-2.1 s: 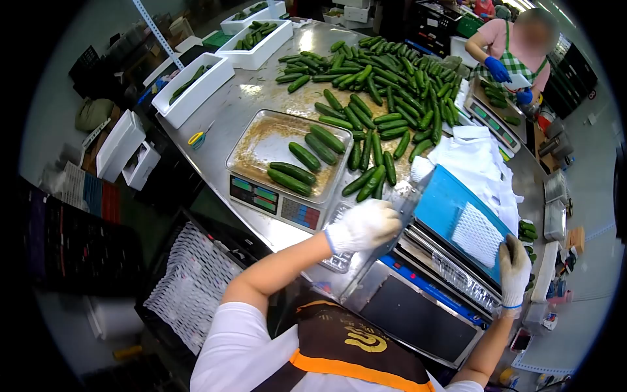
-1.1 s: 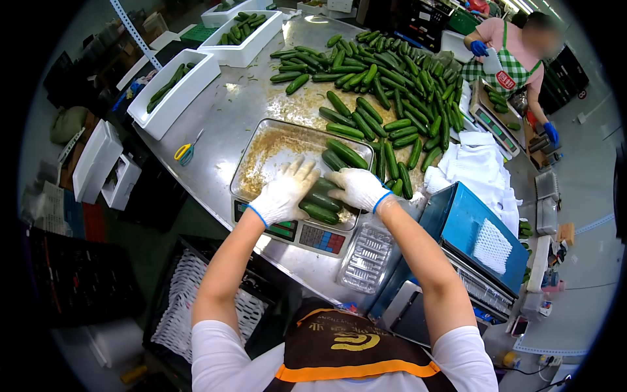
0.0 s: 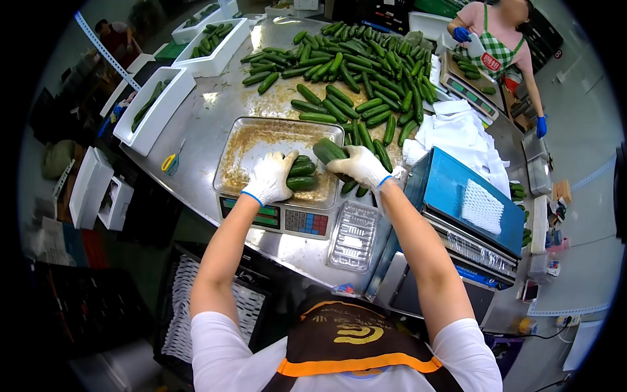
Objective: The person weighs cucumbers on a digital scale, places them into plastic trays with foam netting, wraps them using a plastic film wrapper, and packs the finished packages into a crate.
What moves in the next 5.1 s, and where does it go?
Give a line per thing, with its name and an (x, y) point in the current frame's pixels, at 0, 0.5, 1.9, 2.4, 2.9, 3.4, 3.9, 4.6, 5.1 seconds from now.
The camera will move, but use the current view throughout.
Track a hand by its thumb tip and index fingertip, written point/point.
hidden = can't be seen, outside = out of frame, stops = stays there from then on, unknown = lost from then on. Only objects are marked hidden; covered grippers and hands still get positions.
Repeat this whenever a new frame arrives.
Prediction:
bunch of three cucumbers: (300, 173) (289, 175) (510, 237) (495, 246) (497, 260) (506, 243) (503, 238) (508, 225) (516, 219)
pair of cucumbers: (331, 154) (384, 196) (529, 245) (517, 213) (497, 217) (520, 196) (509, 203) (505, 210) (505, 209)
left hand: (289, 187)/(295, 154) (284, 182)/(304, 158) (486, 240)/(491, 221) (472, 248)/(478, 228) (472, 261)/(482, 241) (480, 249)/(490, 228) (480, 246)/(486, 224) (484, 236)/(489, 208) (501, 229)/(503, 193)
right hand: (330, 164)/(336, 161) (409, 204)/(370, 187) (536, 252)/(519, 234) (509, 229)/(519, 201) (498, 218)/(501, 199) (513, 205)/(512, 191) (503, 209)/(499, 194) (526, 203)/(523, 191) (516, 215)/(509, 208)

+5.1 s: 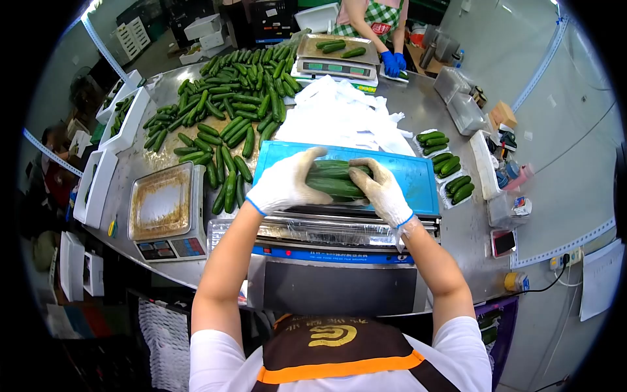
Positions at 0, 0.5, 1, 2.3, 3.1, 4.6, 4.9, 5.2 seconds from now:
bunch of three cucumbers: (331, 178) (334, 172) (334, 173) (331, 175) (344, 183) (350, 180) stops
pair of cucumbers: (333, 171) (334, 175) (332, 170) (332, 174) (345, 179) (350, 183) stops
plastic tray with white foam netting: (333, 183) (333, 183) (333, 183) (333, 183) (345, 186) (351, 186) stops
clear plastic wrapping film: (333, 233) (333, 233) (333, 233) (333, 233) (333, 233) (358, 166) (348, 181) (350, 186)
left hand: (326, 199)/(321, 154) (314, 171)/(312, 156) (307, 175)/(302, 163) (273, 155)/(265, 144) (329, 165)/(326, 159) (274, 122)/(280, 126) (311, 150)/(305, 155) (337, 199)/(313, 169)
right hand: (352, 172)/(350, 166) (353, 167)/(356, 157) (360, 166)/(358, 150) (353, 182)/(355, 181) (362, 169)/(364, 160) (425, 133)/(413, 127) (384, 153)/(384, 156) (371, 196)/(391, 184)

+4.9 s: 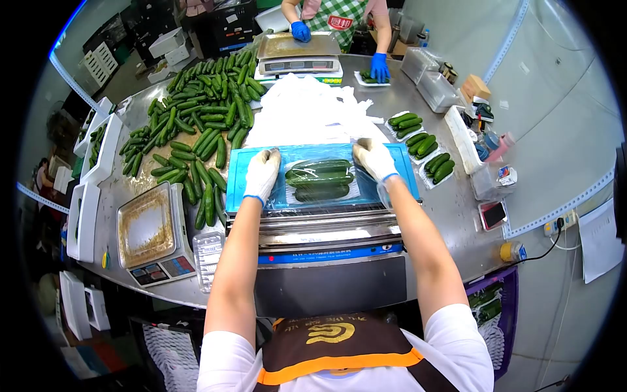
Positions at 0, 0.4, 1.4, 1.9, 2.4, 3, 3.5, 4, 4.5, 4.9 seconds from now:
bunch of three cucumbers: (319, 175) (321, 179) (326, 314) (329, 320) (355, 305) (480, 317) (493, 332) (492, 325) hidden hidden
pair of cucumbers: (319, 178) (321, 177) (326, 307) (329, 314) (356, 298) (481, 316) (494, 332) (492, 325) hidden hidden
plastic tray with white foam netting: (321, 182) (321, 182) (328, 310) (331, 317) (356, 302) (479, 318) (492, 333) (491, 326) hidden hidden
clear plastic wrapping film: (320, 177) (320, 182) (329, 298) (331, 315) (357, 302) (482, 319) (492, 333) (492, 326) hidden hidden
foam-lined tray filled with cucumbers: (439, 169) (439, 169) (439, 169) (439, 169) (439, 169) (439, 169) (439, 169) (439, 169) (439, 169) (435, 182)
left hand: (279, 152)/(275, 157) (310, 198)/(283, 170) (298, 296)/(299, 285) (291, 286)/(324, 291) (322, 265)/(344, 273) (451, 299)/(450, 313) (445, 298)/(436, 299) (431, 301)/(426, 298) (426, 289)/(423, 287) (419, 277)/(416, 272)
right hand: (353, 143)/(354, 146) (344, 189)/(364, 173) (367, 285)/(357, 285) (350, 291)/(337, 294) (376, 302)/(401, 263) (478, 319)/(482, 301) (494, 328)/(495, 337) (494, 321)/(493, 334) (492, 245)/(499, 232) (447, 184)/(439, 173)

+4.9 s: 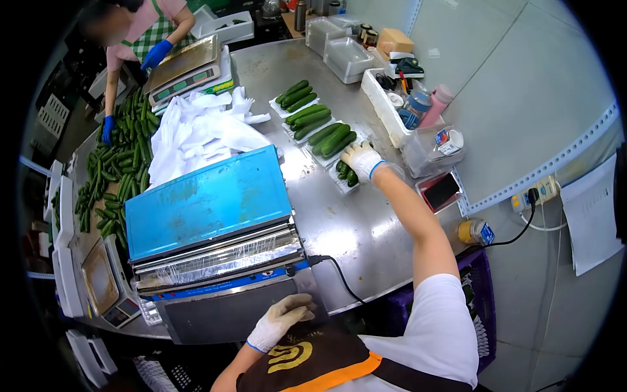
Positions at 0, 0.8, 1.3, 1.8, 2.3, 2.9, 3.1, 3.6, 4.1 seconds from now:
foam-lined tray filled with cucumbers: (350, 170) (380, 240) (392, 245) (354, 225) (175, 219) (169, 223) stops
left hand: (303, 308)/(308, 298) (355, 262)/(339, 233) (362, 274)/(358, 233) (287, 290)/(286, 220) (146, 246)/(145, 217) (157, 230)/(155, 226) (158, 230)/(156, 228) (156, 237)/(153, 235) (125, 217)/(131, 213)
right hand: (360, 171)/(348, 159) (394, 225)/(406, 205) (403, 225)/(399, 222) (372, 204)/(362, 199) (168, 203)/(197, 186) (159, 218)/(161, 202) stops

